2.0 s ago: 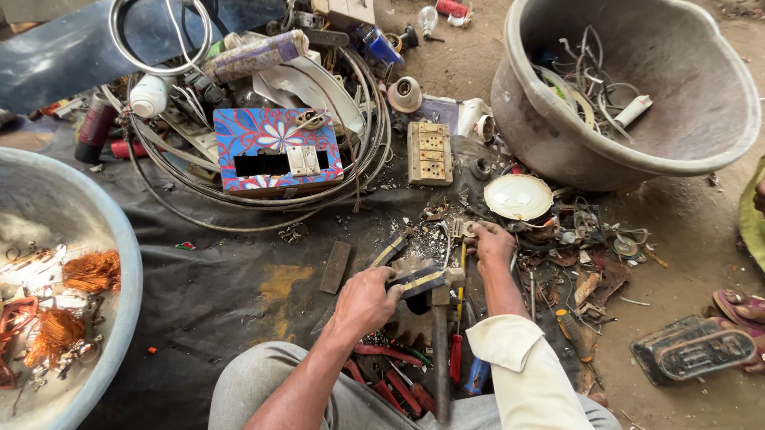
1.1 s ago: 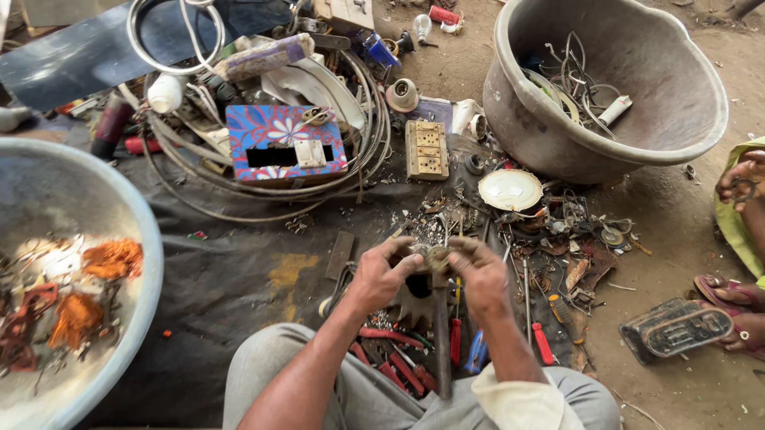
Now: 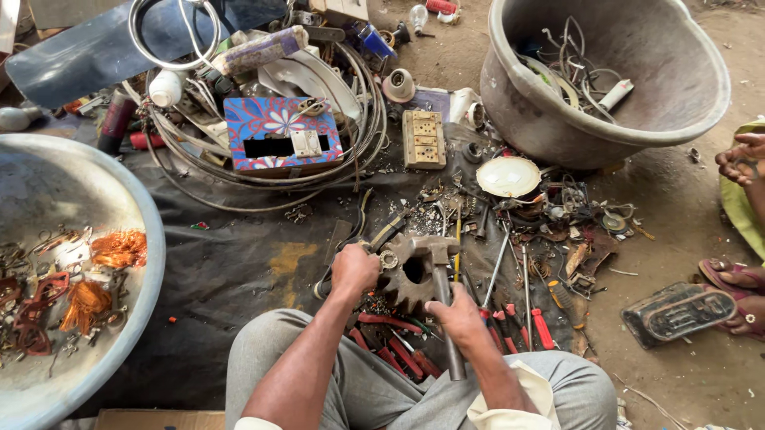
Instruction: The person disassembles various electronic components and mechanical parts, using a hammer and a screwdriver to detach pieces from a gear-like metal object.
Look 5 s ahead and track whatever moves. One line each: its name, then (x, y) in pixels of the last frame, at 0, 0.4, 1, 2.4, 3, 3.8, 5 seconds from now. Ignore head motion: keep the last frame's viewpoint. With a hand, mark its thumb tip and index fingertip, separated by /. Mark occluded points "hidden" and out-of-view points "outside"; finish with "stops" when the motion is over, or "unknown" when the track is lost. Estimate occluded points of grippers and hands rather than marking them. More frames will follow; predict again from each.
metal hammer: (443, 293) (431, 278) (428, 291) (422, 295) (428, 311) stops
small metal part with ring: (387, 259) (392, 269) (388, 271) (383, 273) (433, 270) stops
left hand: (371, 261)/(364, 262) (377, 267)/(374, 279) (377, 270)/(369, 276) (374, 270)/(367, 277) (414, 279)/(411, 271) (419, 284)/(421, 269) (425, 285)/(425, 285)
right hand: (426, 305)/(441, 291) (425, 296)/(439, 266) (424, 315)/(437, 282) (427, 317)/(439, 288) (446, 284)/(440, 271) (458, 277)/(443, 264) (456, 274)/(443, 268)

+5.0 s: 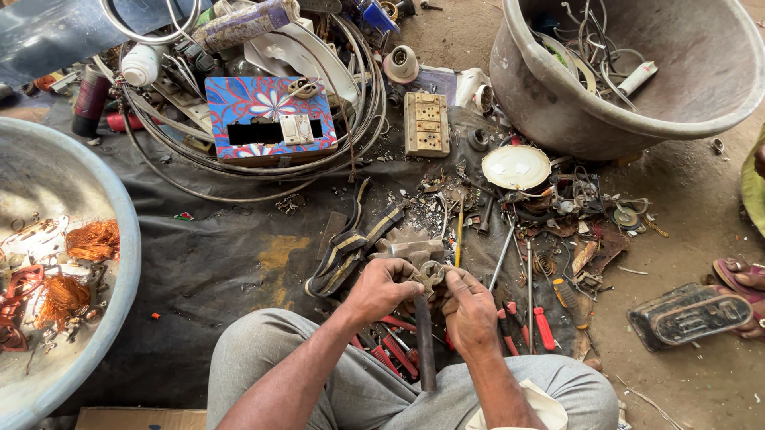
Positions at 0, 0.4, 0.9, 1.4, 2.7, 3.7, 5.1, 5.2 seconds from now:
metal hammer: (423, 313) (423, 313) (436, 301) (434, 302) (451, 286) (457, 290) (651, 345) (522, 301)
small metal part with ring: (432, 274) (378, 254) (384, 260) (387, 259) (388, 266) stops
flat metal chisel bar: (332, 234) (332, 234) (332, 234) (332, 234) (382, 227) (403, 243) (413, 250) (414, 249)
left hand: (420, 286)/(420, 285) (370, 249)/(369, 249) (377, 258)/(368, 261) (383, 258)/(365, 267) (384, 237)/(381, 211) (408, 263)/(417, 232) (400, 263)/(422, 234) (395, 266)/(422, 236)
right hand: (454, 274)/(440, 267) (428, 291)/(438, 282) (425, 299)/(428, 295) (422, 300)/(423, 295) (448, 284)/(435, 278) (449, 286)/(443, 274) (533, 348)/(530, 345) (481, 330)/(484, 314)

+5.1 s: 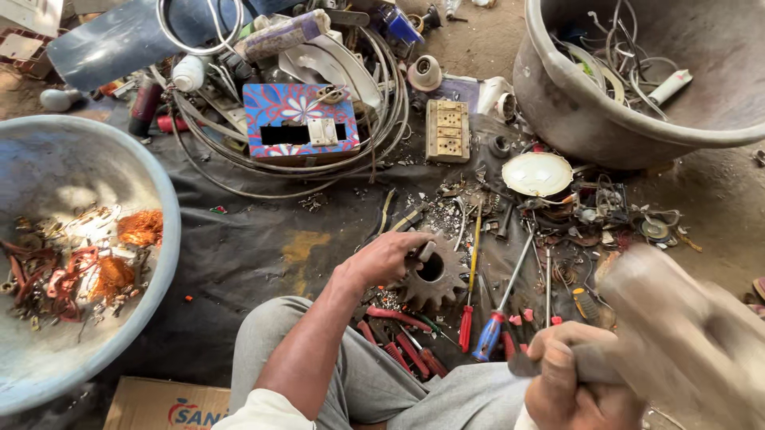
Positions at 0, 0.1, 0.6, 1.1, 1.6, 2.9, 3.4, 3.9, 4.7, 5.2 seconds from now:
metal hammer: (651, 346) (527, 302) (485, 301) (461, 301) stops
small metal part with ring: (400, 264) (400, 264) (400, 264) (406, 255) (434, 290) (437, 282) hidden hidden hidden hidden
flat metal chisel bar: (426, 252) (426, 251) (376, 216) (401, 245) (414, 265) (408, 255) (364, 218) (343, 210) (309, 239) (309, 239)
left hand: (413, 264)/(435, 237) (408, 266)/(435, 240) (378, 211)/(380, 194) (398, 257)/(403, 245) (435, 276)/(434, 277) (426, 259)/(425, 264) (383, 221)/(379, 218) (353, 217)/(347, 214) (376, 244)/(365, 225) (369, 235)/(360, 214)
right hand: (535, 347)/(534, 345) (486, 330)/(490, 314) (474, 301)/(472, 296) (450, 305)/(471, 299) (446, 290)/(438, 285) (455, 284)/(451, 278) (451, 299)/(447, 291) (467, 289)/(470, 277) (441, 294)/(449, 282) (442, 292)/(449, 279)

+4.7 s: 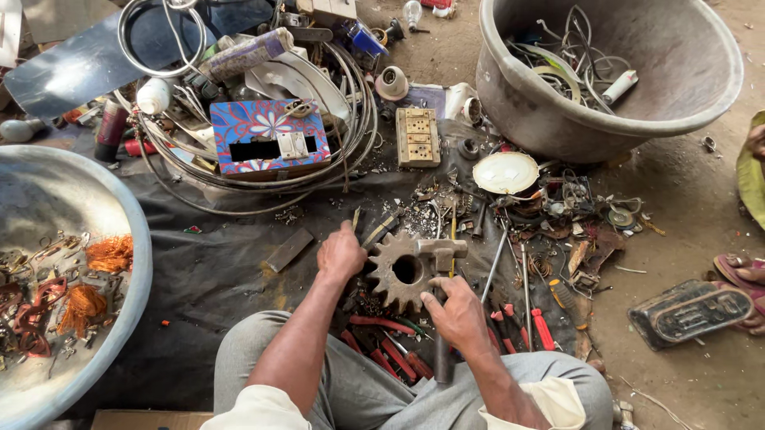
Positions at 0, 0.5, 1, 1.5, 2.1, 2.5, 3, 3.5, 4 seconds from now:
striped strap with metal fitting: (368, 239) (364, 226) (346, 276) (333, 276) (317, 277) (312, 270) (320, 276) stops
flat metal chisel bar: (289, 250) (289, 250) (289, 250) (289, 250) (289, 250) (289, 250) (288, 234) (363, 228) (370, 235)
left hand: (360, 249)/(348, 231) (351, 240)/(342, 220) (366, 286)/(370, 284) (370, 305)/(356, 277) (385, 272)/(384, 250) (377, 262)/(373, 240) (290, 225)/(285, 223) (362, 232)/(361, 209) (372, 240)/(370, 218)
right hand: (424, 294)/(432, 281) (425, 292)/(432, 279) (433, 279)/(439, 266) (427, 292)/(447, 274) stops

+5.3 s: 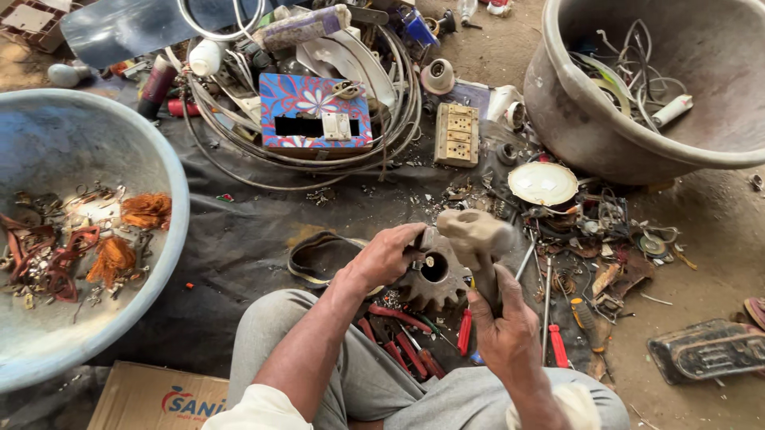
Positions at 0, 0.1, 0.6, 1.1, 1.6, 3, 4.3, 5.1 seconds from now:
metal hammer: (484, 269) (468, 265) (666, 337) (671, 365) (488, 297) (450, 283) (475, 272) (476, 291)
flat metal chisel bar: (421, 239) (419, 240) (419, 240) (418, 244) (408, 231) (415, 242) (414, 240) (381, 213)
left hand: (421, 258)/(429, 226) (424, 256)/(431, 224) (418, 257)/(425, 225) (421, 257)/(429, 227) (413, 242)/(415, 225) (415, 255)/(421, 241) (413, 253)/(419, 237) (389, 217)/(392, 197)
right hand: (473, 295)/(495, 264) (466, 289)/(481, 259) (589, 343)/(560, 326) (483, 316)/(501, 272) (477, 307)/(482, 287) (440, 299)/(460, 277) (477, 306)/(491, 270) (467, 299)/(465, 292)

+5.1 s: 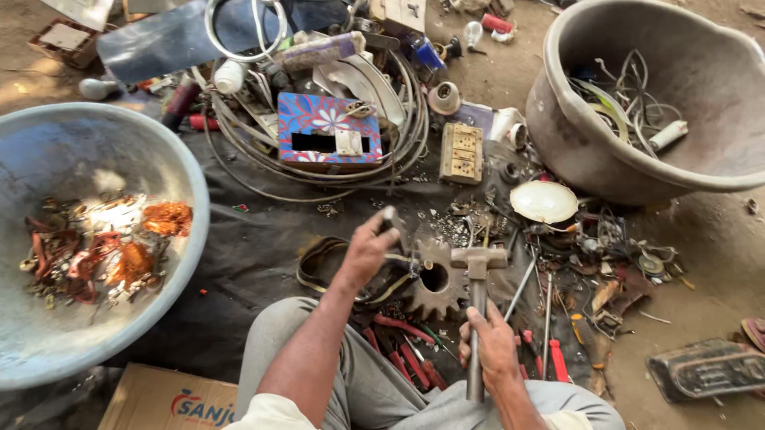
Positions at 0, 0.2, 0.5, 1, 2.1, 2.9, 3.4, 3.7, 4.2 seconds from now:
metal hammer: (478, 305) (481, 305) (479, 307) (478, 305) (550, 293) (481, 302) (474, 297) (581, 315) (477, 299)
flat metal chisel bar: (390, 226) (376, 222) (388, 221) (398, 244) (414, 246) (400, 228) (414, 242) (425, 245) (381, 215)
left hand: (395, 230)/(398, 211) (372, 215)/(381, 214) (397, 221)/(394, 211) (410, 260)/(408, 234) (419, 267)/(424, 236) (405, 242)/(406, 215) (414, 260)/(417, 248) (424, 262)/(433, 236) (389, 220)/(389, 214)
right hand: (470, 312)/(468, 305) (474, 306)/(473, 306) (468, 308)/(467, 308) (467, 305)/(465, 303) (499, 317)/(523, 289) (470, 309)/(478, 291) (464, 310)/(482, 286) (524, 333)/(540, 315) (466, 313)/(479, 287)

